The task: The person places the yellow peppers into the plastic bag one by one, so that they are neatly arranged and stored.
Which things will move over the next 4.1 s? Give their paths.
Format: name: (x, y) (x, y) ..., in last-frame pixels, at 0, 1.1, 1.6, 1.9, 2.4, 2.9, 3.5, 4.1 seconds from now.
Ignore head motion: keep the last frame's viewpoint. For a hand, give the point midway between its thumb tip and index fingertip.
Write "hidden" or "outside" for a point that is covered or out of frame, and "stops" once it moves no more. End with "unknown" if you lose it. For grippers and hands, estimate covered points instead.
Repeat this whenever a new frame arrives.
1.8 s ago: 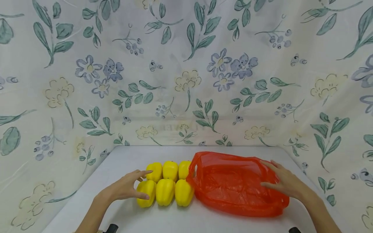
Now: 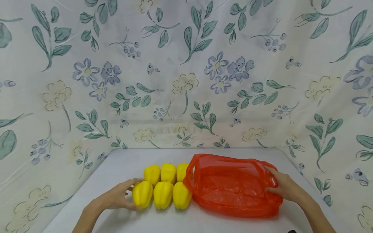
yellow bell pepper: (142, 195) (162, 168) (184, 166) (197, 164) (217, 167) (232, 172) (241, 177) (249, 180)
left hand: (138, 193) (158, 168) (179, 166) (193, 164) (214, 167) (228, 173) (238, 179) (247, 180)

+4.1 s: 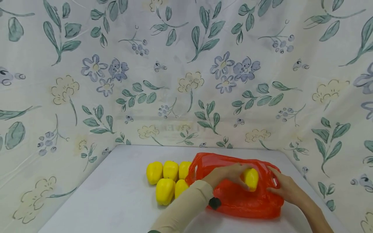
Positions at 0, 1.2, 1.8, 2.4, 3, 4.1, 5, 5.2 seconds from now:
left hand: (250, 179) (251, 175) (251, 175) (234, 168) (191, 161) (162, 186) (162, 191) (162, 191)

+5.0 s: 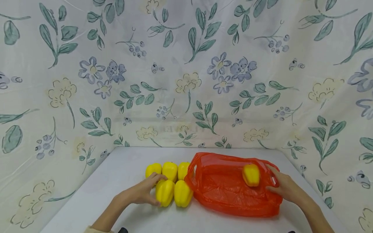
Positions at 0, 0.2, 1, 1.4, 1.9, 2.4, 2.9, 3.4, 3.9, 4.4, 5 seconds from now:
yellow bell pepper: (165, 193) (165, 193) (165, 192) (166, 181) (175, 170) (201, 163) (222, 164) (226, 167) (233, 174) stops
left hand: (161, 192) (161, 192) (162, 192) (161, 183) (173, 172) (199, 163) (219, 165) (224, 167) (230, 175) stops

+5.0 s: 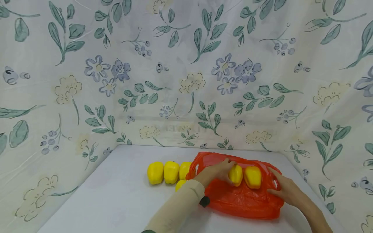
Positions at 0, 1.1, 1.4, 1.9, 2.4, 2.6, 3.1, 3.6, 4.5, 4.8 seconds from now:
yellow bell pepper: (181, 186) (181, 186) (181, 186) (181, 186) (181, 186) (181, 186) (190, 190) (189, 190) (187, 184) (194, 183)
left hand: (233, 175) (234, 176) (235, 177) (217, 171) (183, 178) (179, 183) (180, 190) (180, 192) (177, 185) (181, 182)

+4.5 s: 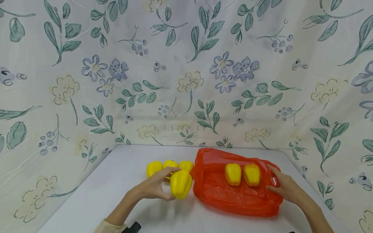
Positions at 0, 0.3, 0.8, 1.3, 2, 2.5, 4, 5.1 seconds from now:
yellow bell pepper: (181, 184) (185, 183) (206, 176) (223, 164) (219, 168) (217, 170) stops
left hand: (175, 184) (180, 181) (200, 175) (217, 164) (214, 168) (212, 170) stops

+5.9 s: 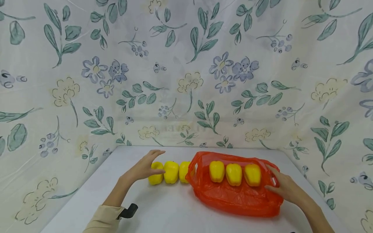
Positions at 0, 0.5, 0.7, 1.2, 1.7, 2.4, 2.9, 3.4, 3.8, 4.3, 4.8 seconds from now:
yellow bell pepper: (156, 173) (156, 173) (156, 173) (155, 172) (155, 173) (156, 172) (155, 172) (153, 166) (166, 154) (193, 155) (218, 163)
left hand: (162, 162) (154, 166) (152, 167) (152, 171) (153, 172) (153, 172) (153, 172) (150, 165) (162, 155) (190, 155) (215, 162)

